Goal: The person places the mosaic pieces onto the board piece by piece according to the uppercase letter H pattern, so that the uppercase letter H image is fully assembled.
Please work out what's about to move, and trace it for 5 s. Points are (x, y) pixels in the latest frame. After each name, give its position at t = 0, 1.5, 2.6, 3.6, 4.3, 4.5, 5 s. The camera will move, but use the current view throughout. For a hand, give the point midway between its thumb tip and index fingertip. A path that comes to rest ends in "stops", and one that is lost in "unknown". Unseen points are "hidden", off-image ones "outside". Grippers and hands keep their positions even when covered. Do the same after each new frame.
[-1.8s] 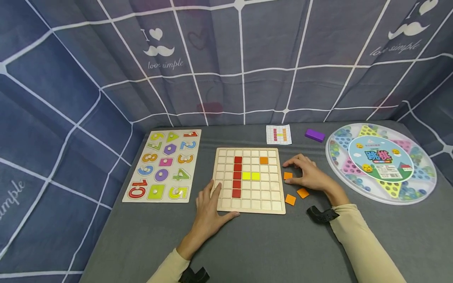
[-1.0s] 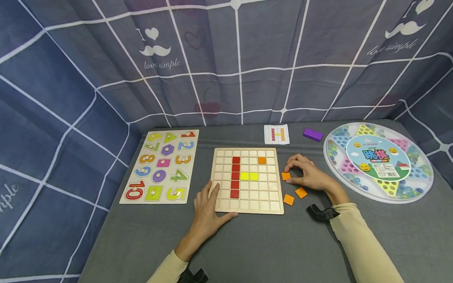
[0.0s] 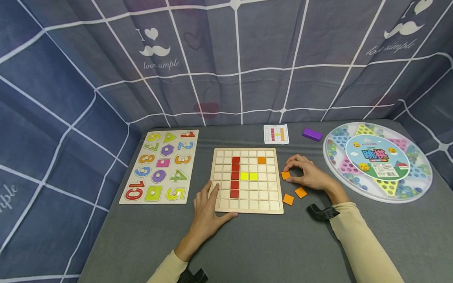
orange square mosaic tile: (286, 175) (263, 168) stops
right hand: (285, 178) (262, 171) (261, 171) (263, 171) (288, 187) (290, 189) (296, 196)

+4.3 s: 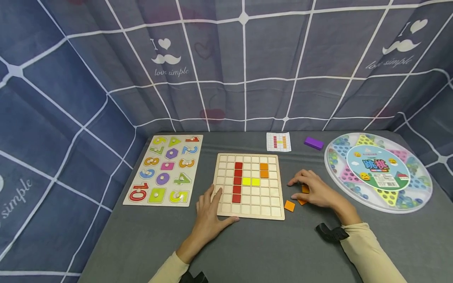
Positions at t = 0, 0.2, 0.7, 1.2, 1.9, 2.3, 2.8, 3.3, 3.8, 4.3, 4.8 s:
orange square mosaic tile: (302, 201) (302, 201) (302, 198) (301, 197) (300, 197) (300, 196) (298, 194) (278, 184) (266, 182) stops
right hand: (289, 192) (291, 195) (297, 202) (297, 202) (299, 201) (298, 200) (296, 198) (276, 188) (263, 186) stops

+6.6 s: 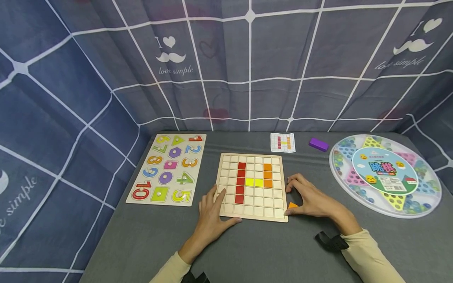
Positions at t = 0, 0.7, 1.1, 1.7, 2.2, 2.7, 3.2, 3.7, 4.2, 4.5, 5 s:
orange square mosaic tile: (293, 206) (295, 205) (295, 206) (296, 205) (295, 205) (296, 204) (294, 202) (286, 192) (272, 189) (270, 191) (269, 191)
right hand: (286, 205) (290, 208) (294, 209) (296, 208) (296, 208) (296, 208) (294, 205) (286, 196) (271, 193) (269, 195) (268, 195)

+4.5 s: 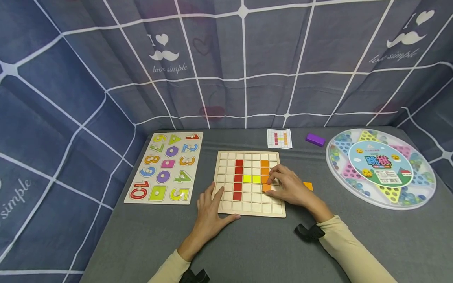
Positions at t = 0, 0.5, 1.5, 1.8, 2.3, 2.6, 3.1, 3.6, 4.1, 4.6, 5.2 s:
orange square mosaic tile: (309, 186) (309, 186) (309, 186) (309, 186) (308, 189) (308, 189) (307, 188) (307, 188) (307, 187) (306, 188) (294, 189)
right hand: (267, 191) (265, 192) (282, 189) (297, 191) (303, 194) (304, 193) (305, 191) (305, 191) (305, 190) (304, 191) (293, 192)

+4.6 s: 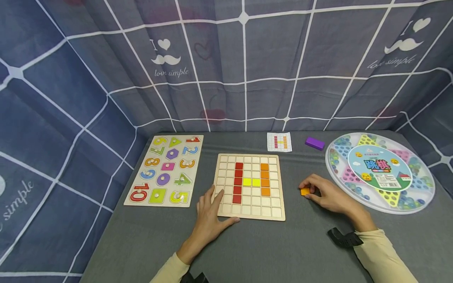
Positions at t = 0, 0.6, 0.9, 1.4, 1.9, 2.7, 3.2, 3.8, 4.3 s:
orange square mosaic tile: (305, 191) (294, 192) (286, 192) (266, 199) stops
right hand: (303, 194) (293, 195) (283, 195) (263, 203) (262, 204) (263, 204) (261, 206) (265, 204) (266, 203)

